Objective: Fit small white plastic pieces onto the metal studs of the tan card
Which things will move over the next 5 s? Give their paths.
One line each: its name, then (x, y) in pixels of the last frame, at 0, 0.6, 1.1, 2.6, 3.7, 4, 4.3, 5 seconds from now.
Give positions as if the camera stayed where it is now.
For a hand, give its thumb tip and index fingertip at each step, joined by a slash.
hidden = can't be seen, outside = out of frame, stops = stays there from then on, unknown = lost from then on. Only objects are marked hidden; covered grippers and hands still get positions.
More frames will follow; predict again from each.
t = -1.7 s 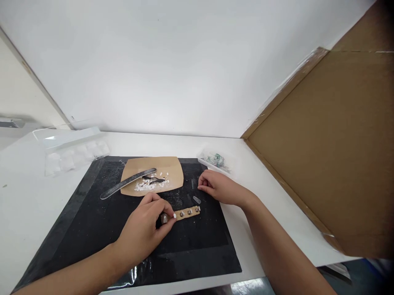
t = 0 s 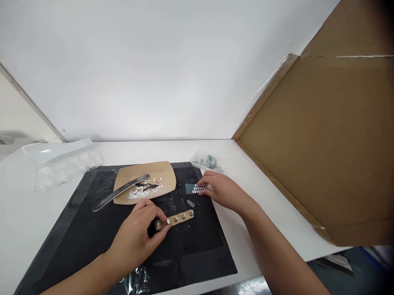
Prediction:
clear sheet of white dots: (196, 188) (199, 186) (177, 202) (170, 228) (169, 228) (168, 228) (169, 229) (195, 180)
small white plastic dot: hidden hidden hidden hidden (169, 231) (169, 230) (169, 230) (164, 214)
left hand: (166, 221)/(166, 223) (167, 221)/(166, 224) (161, 224)/(161, 207) (166, 235)/(171, 230) (167, 231)/(171, 230) (168, 231)/(170, 231) (167, 231)/(169, 233) (160, 214)/(162, 218)
right hand: (201, 191)/(198, 188) (203, 187)/(199, 190) (186, 199)/(179, 198) (175, 225)/(173, 225) (173, 228)/(172, 228) (172, 228)/(172, 228) (173, 227)/(172, 227) (198, 181)/(196, 182)

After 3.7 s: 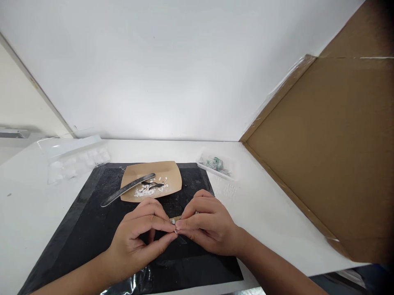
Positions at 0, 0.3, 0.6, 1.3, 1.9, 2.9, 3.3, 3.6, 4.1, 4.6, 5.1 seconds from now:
clear sheet of white dots: (177, 229) (176, 229) (177, 231) (201, 181) (197, 189) stops
small white plastic dot: (176, 232) (175, 231) (176, 231) (170, 214) (176, 221) (174, 216) (176, 214) (177, 216) stops
left hand: (173, 231)/(178, 231) (174, 231)/(177, 232) (173, 232)/(176, 234) (166, 214)/(168, 218) (173, 219)/(174, 226) (173, 213)/(171, 226) (174, 216)/(177, 224) (174, 216)/(179, 223) (174, 216)/(179, 224) (174, 217)/(180, 224) (173, 215)/(179, 221)
right hand: (180, 229)/(179, 229) (179, 229)/(179, 229) (180, 228)/(179, 228) (204, 183)/(202, 183) (178, 230)/(175, 221) (172, 220)/(176, 215) (174, 220)/(176, 214) (175, 220)/(177, 216) (177, 218)/(179, 216) (177, 216)/(180, 216) (180, 215)/(182, 215)

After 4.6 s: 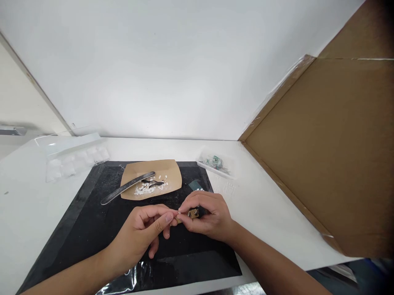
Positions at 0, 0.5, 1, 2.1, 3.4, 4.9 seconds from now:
tan card with metal studs: (191, 215) (191, 215) (180, 218) stops
right hand: (178, 214)/(181, 213) (181, 212)/(183, 212) (188, 217)/(187, 214) (185, 219)/(184, 218) (186, 218)/(184, 217) (186, 217)/(187, 219)

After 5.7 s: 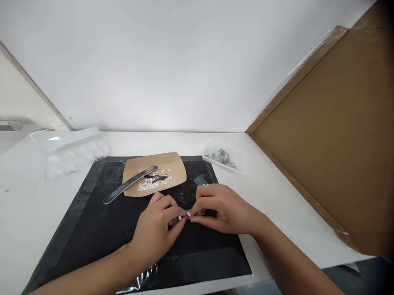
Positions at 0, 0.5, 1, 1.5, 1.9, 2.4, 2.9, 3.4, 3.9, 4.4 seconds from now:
left hand: (184, 216)/(189, 219) (183, 216)/(187, 218) (181, 216)/(187, 218) (182, 222)/(183, 213) (171, 215)/(172, 222) (171, 213)/(177, 217) (174, 213)/(179, 218) (174, 214)/(179, 219) (174, 215)/(179, 220) (175, 215)/(184, 212)
right hand: (193, 219)/(193, 219) (219, 174)/(209, 176) (208, 181)/(209, 185) (215, 173)/(215, 176) (214, 174)/(214, 180) (206, 186)/(202, 179) (206, 190)/(199, 182) (207, 192)/(204, 187) (207, 188)/(204, 184) (211, 193)/(217, 185)

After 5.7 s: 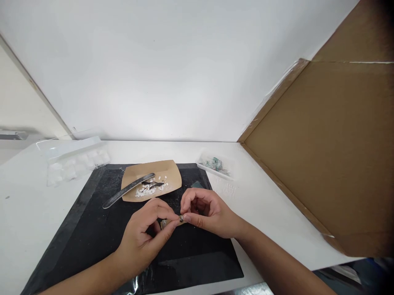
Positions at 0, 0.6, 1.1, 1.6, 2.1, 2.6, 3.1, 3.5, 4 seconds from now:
small white plastic dot: (179, 216) (178, 211) (194, 199) (193, 218) (192, 218) stops
left hand: (175, 221)/(180, 221) (172, 215)/(181, 212) (182, 220)/(184, 206) (186, 221)/(188, 218) (187, 222)/(192, 223) (186, 222)/(192, 225) stops
right hand: (183, 224)/(186, 212) (177, 217)/(181, 214) (193, 200)/(195, 205) (193, 212)/(192, 222) (192, 215)/(193, 228) (191, 215)/(192, 228) (189, 215)/(192, 227) (189, 217)/(190, 229) (190, 219)/(192, 229)

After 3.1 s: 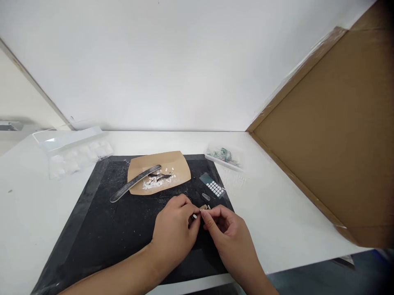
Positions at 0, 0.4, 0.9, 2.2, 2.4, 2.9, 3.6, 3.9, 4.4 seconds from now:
tan card with metal studs: (196, 214) (196, 214) (196, 215) (196, 216) (196, 217) (195, 217) (194, 216) (194, 218) (191, 220)
left hand: (195, 213)/(200, 218) (194, 214)/(199, 219) (194, 214)/(199, 219) (196, 212)/(199, 216) (196, 213)/(200, 217) (203, 220)/(199, 214) (207, 222)/(201, 216) (194, 230)/(196, 226) (133, 229)/(155, 210)
right hand: (201, 209)/(202, 220) (200, 210)/(201, 222) (200, 212)/(202, 221) (206, 177)/(207, 180) (211, 171)/(209, 175) (210, 173)/(207, 173) (217, 166)/(208, 167) (214, 166)/(213, 174) (221, 162)/(210, 155)

